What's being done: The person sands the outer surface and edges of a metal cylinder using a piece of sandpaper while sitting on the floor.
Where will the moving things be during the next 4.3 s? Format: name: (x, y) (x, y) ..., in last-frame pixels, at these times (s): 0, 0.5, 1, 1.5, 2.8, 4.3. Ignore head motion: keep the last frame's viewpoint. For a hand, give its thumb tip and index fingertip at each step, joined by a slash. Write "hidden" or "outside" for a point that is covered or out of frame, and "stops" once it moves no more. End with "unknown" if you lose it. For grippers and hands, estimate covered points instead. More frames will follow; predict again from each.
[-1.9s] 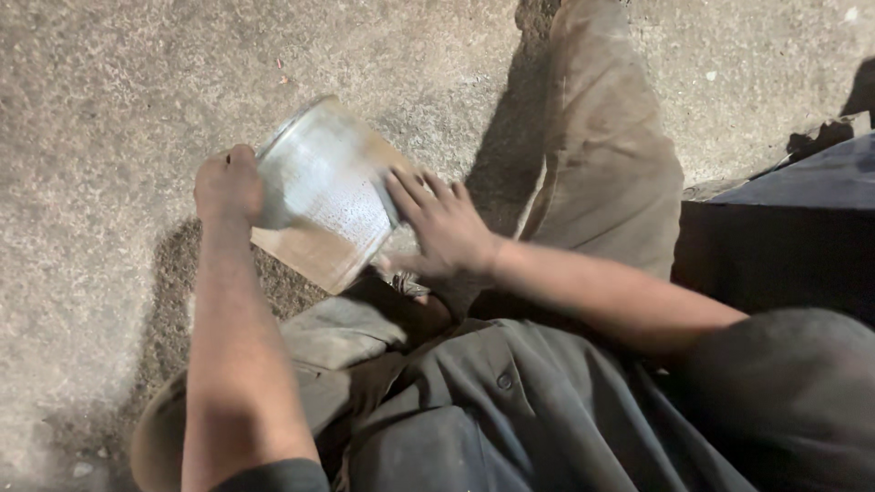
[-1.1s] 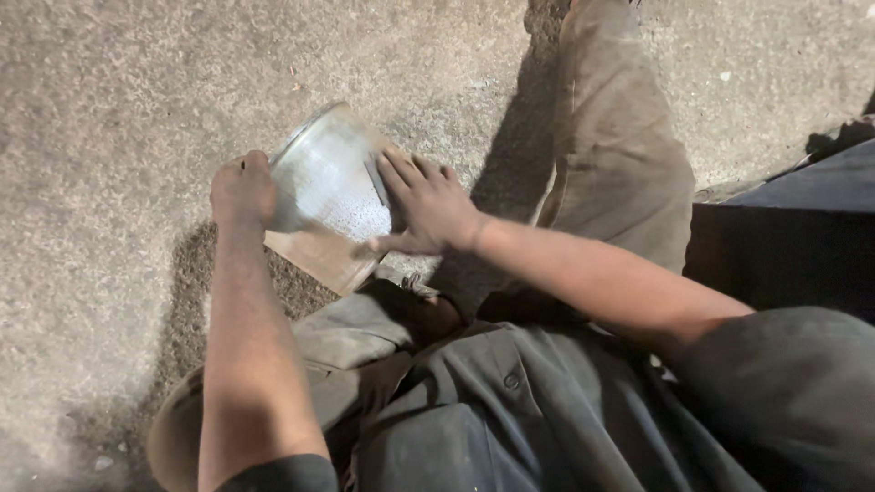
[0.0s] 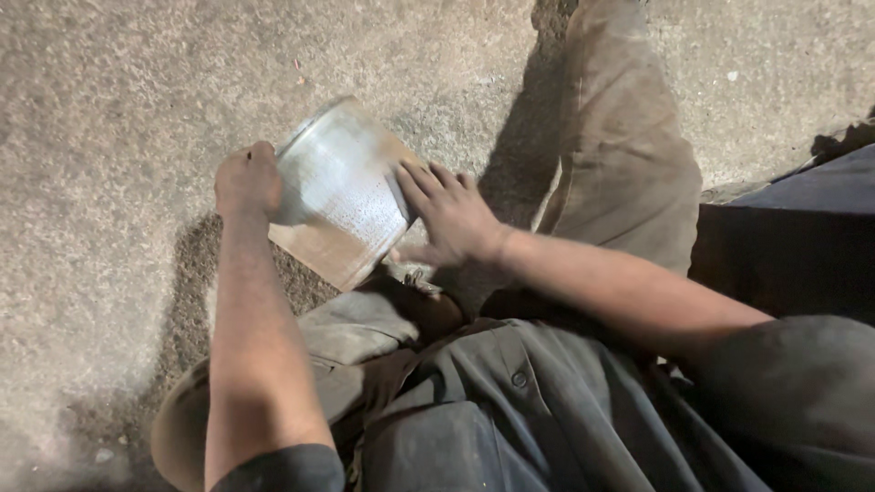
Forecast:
metal cylinder: (342, 193) (332, 197) (323, 205) (330, 205) (317, 192) (284, 167)
piece of dark sandpaper: (406, 195) (383, 198) (364, 192) (357, 174) (398, 170) (378, 12)
left hand: (261, 148)/(267, 163) (261, 144)/(264, 159) (263, 143)/(265, 159) (254, 144)/(255, 161) (304, 190)/(264, 213) (345, 76)/(415, 47)
right hand: (393, 258)/(403, 165) (378, 267)/(387, 170) (367, 261)/(369, 165) (355, 229)/(359, 144) (403, 160)/(401, 148) (403, 10)/outside

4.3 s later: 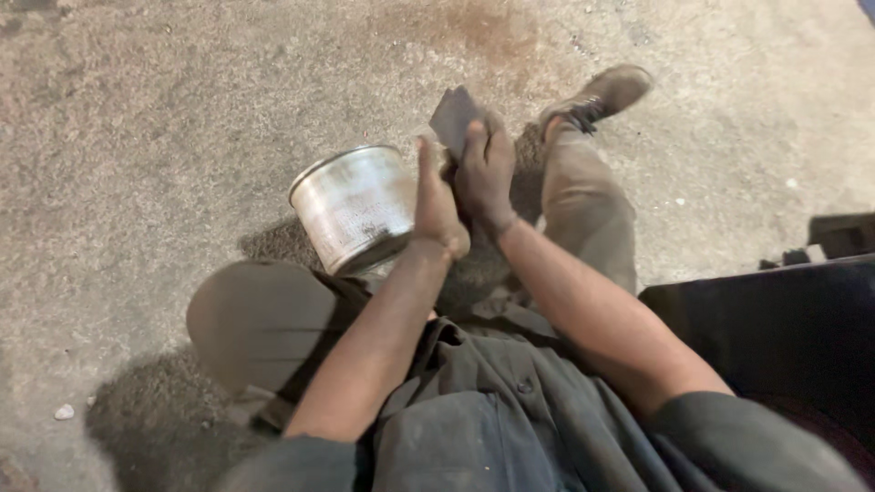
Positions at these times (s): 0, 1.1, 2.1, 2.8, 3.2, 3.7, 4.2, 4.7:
metal cylinder: (354, 209) (372, 200) (380, 250) stops
piece of dark sandpaper: (455, 120) (442, 160) (462, 183) (493, 238) (485, 216) (473, 179) (395, 272) (382, 332)
gray-brown rag: hidden hidden hidden (335, 368) (483, 334) (437, 236) (400, 300) (431, 304)
left hand: (425, 152)/(474, 149) (310, 112)/(335, 130) (338, 226)/(336, 198) (313, 398)/(329, 391) (460, 311)/(460, 297) (334, 310)/(433, 268) (357, 290)/(411, 259) (362, 305)/(422, 295)
right hand: (475, 122)/(470, 113) (468, 152)/(460, 152) (481, 174)/(471, 173) (509, 233)/(498, 234) (476, 296)/(451, 296) (463, 193)/(457, 203) (406, 280)/(410, 263) (395, 332)/(382, 319)

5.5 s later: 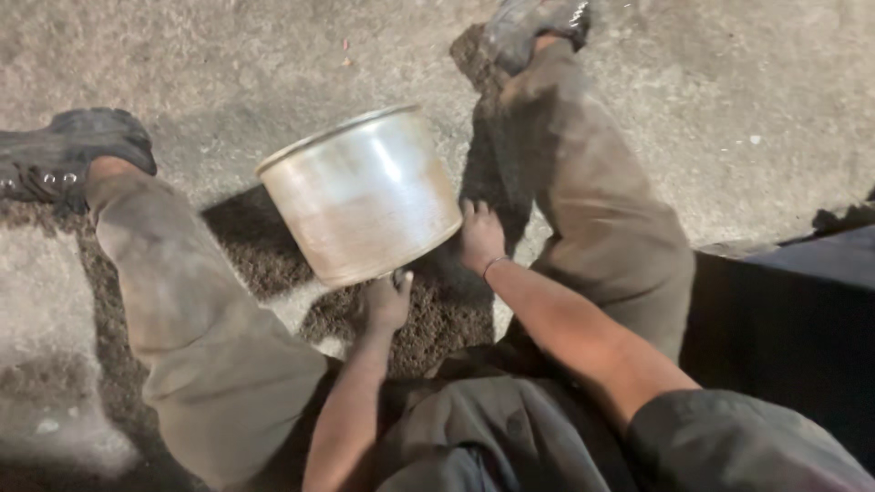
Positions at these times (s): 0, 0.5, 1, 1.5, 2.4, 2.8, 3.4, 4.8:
metal cylinder: (362, 195) (362, 195) (358, 205) (350, 213) (343, 226) (346, 222) (358, 206) (350, 212)
piece of dark sandpaper: hidden hidden (481, 164) (435, 193) (386, 215) (387, 215) (412, 225) (398, 218)
left hand: (411, 271)/(395, 269) (461, 282)/(453, 277) (384, 170)/(344, 125) (354, 124)/(334, 145) (356, 128)/(338, 137) (367, 125)/(343, 129) (361, 112)/(342, 114) (355, 121)/(340, 120)
right hand: (461, 240)/(463, 208) (446, 213)/(451, 203) (481, 177)/(478, 155) (445, 221)/(432, 191) (384, 291)/(382, 218) (388, 285)/(384, 223) (405, 282)/(388, 229) (399, 294)/(380, 233)

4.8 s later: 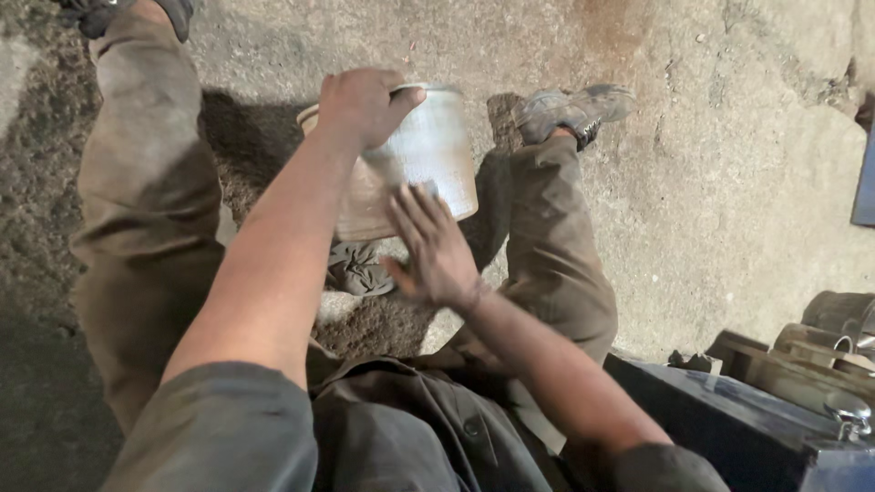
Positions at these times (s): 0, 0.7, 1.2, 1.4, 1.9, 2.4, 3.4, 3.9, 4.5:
piece of dark sandpaper: (418, 194) (417, 196) (415, 210) (407, 143) (412, 138) (408, 162) (418, 203) (443, 216) (460, 189)
left hand: (422, 100)/(401, 94) (419, 91)/(398, 87) (410, 90)/(396, 93) (411, 86)/(393, 97) (401, 81)/(390, 96) (378, 80)/(367, 103) (362, 85)/(344, 109) (364, 171)/(290, 127) (367, 184)/(300, 159)
right hand: (383, 261)/(395, 199) (374, 268)/(391, 193) (369, 277)/(387, 202) (352, 229)/(382, 150) (353, 219)/(385, 137) (360, 233)/(386, 155) (375, 273)/(404, 194) (404, 287)/(422, 204) (405, 263)/(434, 187)

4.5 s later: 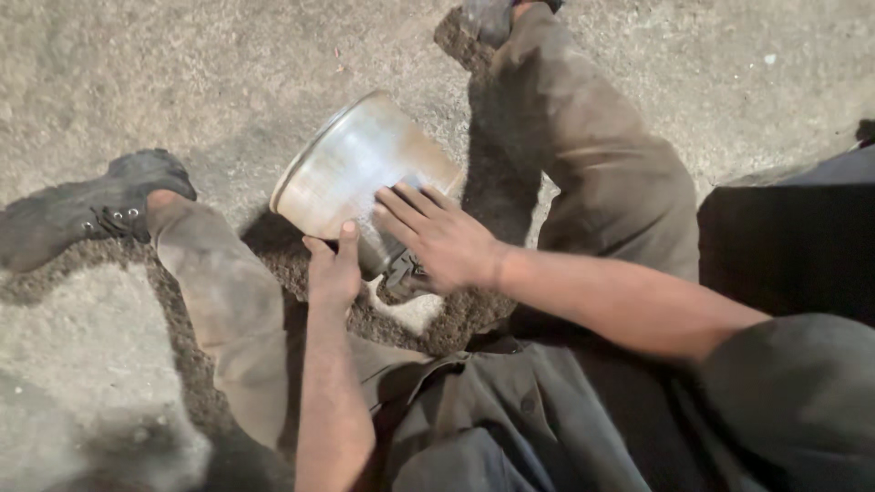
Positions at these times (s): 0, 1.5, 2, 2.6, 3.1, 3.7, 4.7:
piece of dark sandpaper: (406, 189) (390, 163) (392, 158) (377, 175) (394, 195) (417, 216) (396, 200)
left hand: (352, 225)/(302, 236) (358, 224)/(304, 232) (356, 221)/(301, 227) (381, 244)/(310, 234) (389, 241)/(317, 230) (385, 243)/(314, 232) (379, 238)/(314, 229)
right hand: (403, 282)/(382, 206) (374, 256)/(372, 173) (372, 250)/(375, 165) (385, 264)/(366, 180) (403, 269)/(388, 185) (414, 289)/(404, 212) (383, 269)/(384, 206)

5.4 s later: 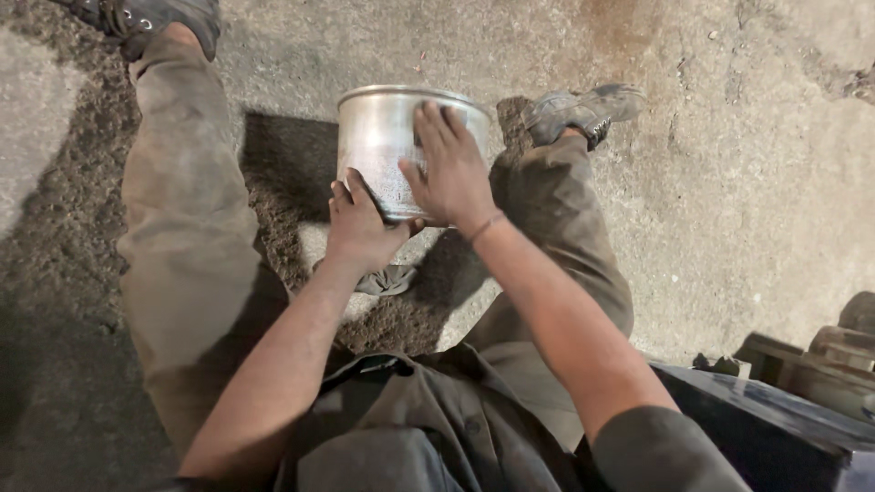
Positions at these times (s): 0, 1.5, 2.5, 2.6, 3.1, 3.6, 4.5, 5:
metal cylinder: (412, 154) (419, 152) (421, 152) (421, 156) (422, 152) (424, 154) (425, 155) (458, 157)
piece of dark sandpaper: (432, 120) (446, 173) (455, 175) (453, 141) (463, 136) (472, 144) (474, 184) (480, 217)
left hand: (416, 227)/(342, 172) (411, 225)/(343, 167) (402, 230)/(347, 169) (400, 232)/(356, 171) (398, 230)/(340, 168) (395, 230)/(339, 169) (402, 225)/(337, 172) (460, 180)/(443, 97)
right hand: (402, 164)/(418, 118) (390, 229)/(421, 165) (397, 238)/(431, 170) (395, 195)/(433, 133) (403, 190)/(443, 125) (408, 208)/(448, 139) (419, 242)/(464, 174) (425, 276)/(467, 211)

